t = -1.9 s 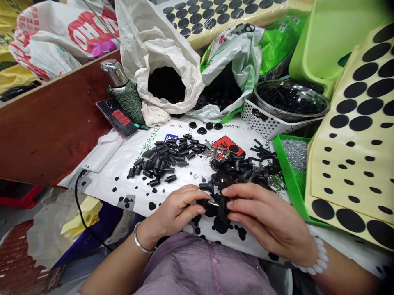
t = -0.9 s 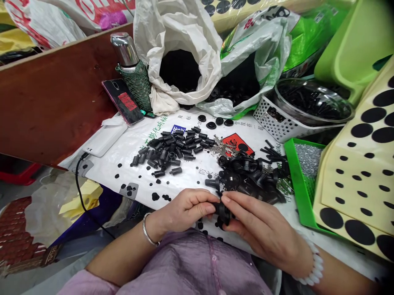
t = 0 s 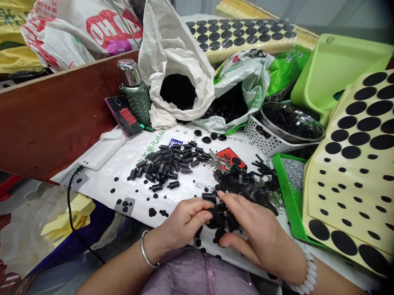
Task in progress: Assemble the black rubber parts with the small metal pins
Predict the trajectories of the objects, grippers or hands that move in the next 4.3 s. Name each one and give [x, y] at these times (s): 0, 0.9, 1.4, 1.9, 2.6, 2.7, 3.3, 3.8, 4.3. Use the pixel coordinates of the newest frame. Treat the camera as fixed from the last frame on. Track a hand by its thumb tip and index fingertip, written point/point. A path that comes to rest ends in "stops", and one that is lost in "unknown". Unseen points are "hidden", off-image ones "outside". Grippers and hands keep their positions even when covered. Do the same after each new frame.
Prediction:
black rubber stem-and-cap assembly: [218, 215] [220, 207] [240, 192] hidden hidden hidden hidden hidden hidden
black round rubber cap: [206, 139] [206, 139] [206, 139] [206, 139] [206, 139] [206, 139] [211, 139] [225, 189] [231, 201]
small metal pin: hidden hidden hidden hidden hidden hidden [280, 182] [253, 190] [245, 204]
left hand: [212, 213]/[218, 216] [217, 213]/[222, 204] [229, 205]/[229, 182] [211, 185]/[215, 179] [208, 185]/[211, 177] [211, 174]/[212, 166] [220, 140]/[217, 138] [227, 185]/[233, 180] [236, 209]/[233, 189]
right hand: [221, 235]/[218, 199] [223, 200]/[226, 215] [252, 189]/[249, 198] [229, 159]/[225, 159] [229, 155]/[224, 157] [237, 157]/[232, 159] [288, 185]/[281, 188] [269, 196]/[263, 194] [261, 210]/[254, 216]

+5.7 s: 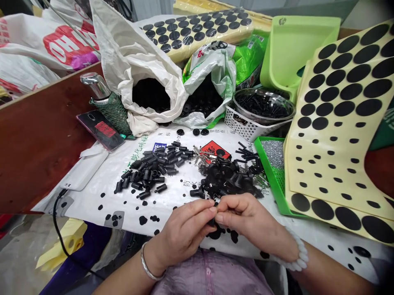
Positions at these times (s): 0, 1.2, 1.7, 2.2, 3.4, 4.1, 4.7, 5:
black round rubber cap: hidden [202, 215] [206, 212] [200, 212] [199, 211] [193, 221] [197, 222] [196, 224]
black rubber tube: hidden hidden hidden hidden [185, 209] [186, 221] [190, 221] [190, 222]
left hand: [207, 228]/[218, 210] [192, 216]/[199, 211] [195, 212]/[203, 209] [191, 212]/[197, 203] [187, 214]/[192, 203] [187, 226]/[197, 216] [193, 227]/[197, 221] [193, 229]/[196, 225]
right hand: [214, 214]/[221, 225] [198, 231]/[198, 205] [203, 230]/[205, 195] [210, 213]/[207, 210] [210, 214]/[203, 210] [209, 224]/[196, 226] [206, 233]/[193, 214] [203, 234]/[189, 215]

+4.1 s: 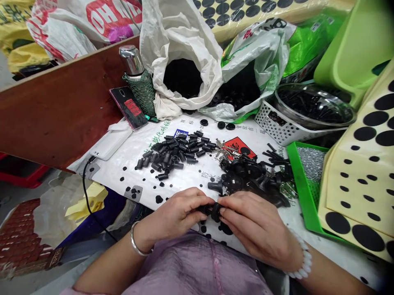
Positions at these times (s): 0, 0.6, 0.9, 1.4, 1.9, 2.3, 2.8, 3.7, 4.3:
black round rubber cap: [215, 211] [219, 214] [218, 215] [218, 211] [215, 206] [212, 207] [211, 209] [219, 203] [214, 201]
small metal pin: hidden hidden hidden hidden [220, 206] [217, 208] [210, 209] [219, 202] [217, 201]
black rubber tube: [206, 210] [208, 211] [209, 212] [210, 212] [207, 206] [205, 207] hidden hidden [203, 202]
left hand: [207, 215]/[219, 208] [212, 217]/[216, 213] [212, 219]/[214, 216] [212, 219]/[213, 213] [208, 211]/[213, 206] [208, 213]/[214, 211] [209, 212]/[215, 209] [211, 208]/[213, 198] [205, 206]/[205, 200]
right hand: [232, 218]/[219, 217] [228, 226]/[216, 205] [226, 227]/[213, 205] [224, 222]/[212, 200] [224, 210]/[217, 203] [220, 218]/[213, 201] [211, 222]/[206, 200] [217, 213]/[220, 192] [213, 211]/[215, 190]

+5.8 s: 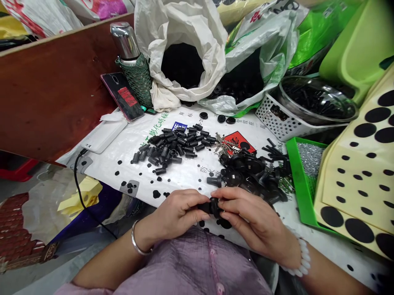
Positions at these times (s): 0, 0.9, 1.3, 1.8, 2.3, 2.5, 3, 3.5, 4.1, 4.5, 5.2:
black round rubber cap: [215, 206] [218, 211] [219, 197] [219, 199] [221, 203] [223, 203] [222, 209] [221, 210] [222, 198] [221, 204] [220, 206]
small metal pin: hidden hidden [226, 196] [225, 198] [228, 201] [229, 201] [221, 208] [225, 210] [224, 196] [220, 202] hidden
black rubber tube: [205, 207] [208, 210] [207, 194] [210, 197] [210, 198] [211, 201] [209, 206] [210, 207] [211, 201] hidden hidden
left hand: [211, 216]/[211, 209] [214, 217]/[215, 216] [209, 197]/[213, 190] [205, 201]/[208, 194] [201, 198]/[210, 193] [207, 208]/[211, 197] [208, 213]/[213, 203] [206, 214]/[216, 202] [214, 207]/[216, 198] [206, 214]/[214, 187] [213, 208]/[228, 196]
right hand: [226, 213]/[219, 211] [228, 214]/[222, 215] [229, 198]/[224, 199] [228, 200]/[223, 202] [232, 206]/[226, 205] [232, 206]/[229, 207] [229, 225]/[219, 198] [218, 228]/[221, 204] [220, 207]/[219, 198] [225, 212]/[221, 198] [222, 212]/[218, 199]

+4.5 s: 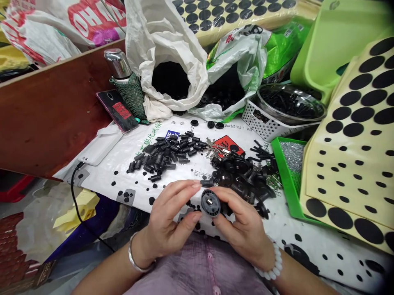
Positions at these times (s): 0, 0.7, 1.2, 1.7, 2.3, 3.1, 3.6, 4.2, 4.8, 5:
black round rubber cap: [211, 203] [210, 206] [211, 196] [197, 187] [186, 179] [189, 176] hidden hidden hidden hidden
black rubber tube: hidden hidden hidden [205, 192] [194, 181] [196, 184] [216, 188] hidden hidden hidden
left hand: [197, 214]/[201, 187] [204, 208]/[216, 194] [202, 208]/[209, 184] [194, 196]/[197, 178] [183, 186]/[184, 170] [185, 184]/[189, 169] [206, 189]/[215, 175] [216, 195]/[211, 167] [217, 192]/[208, 166] [212, 191]/[205, 166]
right hand: [215, 211]/[210, 198] [214, 211]/[208, 199] [217, 201]/[210, 187] [205, 196]/[201, 188] [191, 184]/[188, 184] [200, 178]/[198, 173] [277, 165]/[269, 159] [248, 136]/[246, 136] [219, 127]/[220, 123] [220, 130]/[221, 126]

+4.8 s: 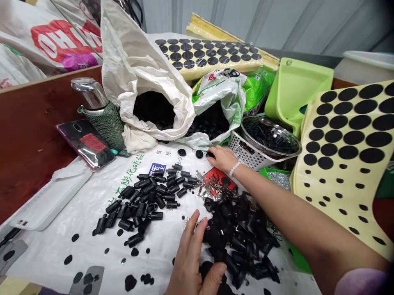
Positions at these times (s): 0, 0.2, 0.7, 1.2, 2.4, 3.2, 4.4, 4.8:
black round rubber cap: [210, 154] [212, 160] [186, 234] [187, 232] [177, 252] [183, 274] outside [204, 294]
small metal pin: hidden hidden hidden hidden [186, 256] [190, 292] outside [199, 290]
left hand: [218, 261]/[203, 221] [212, 260]/[200, 222] [180, 223]/[184, 210] [190, 236]/[187, 213] [167, 239]/[185, 245] [174, 265]/[188, 255] outside/[206, 274] outside/[206, 274]
right hand: [208, 158]/[208, 153] [209, 162]/[209, 157] [195, 187]/[193, 184] [203, 176]/[204, 175] [192, 260]/[187, 253] outside/[190, 289] outside outside

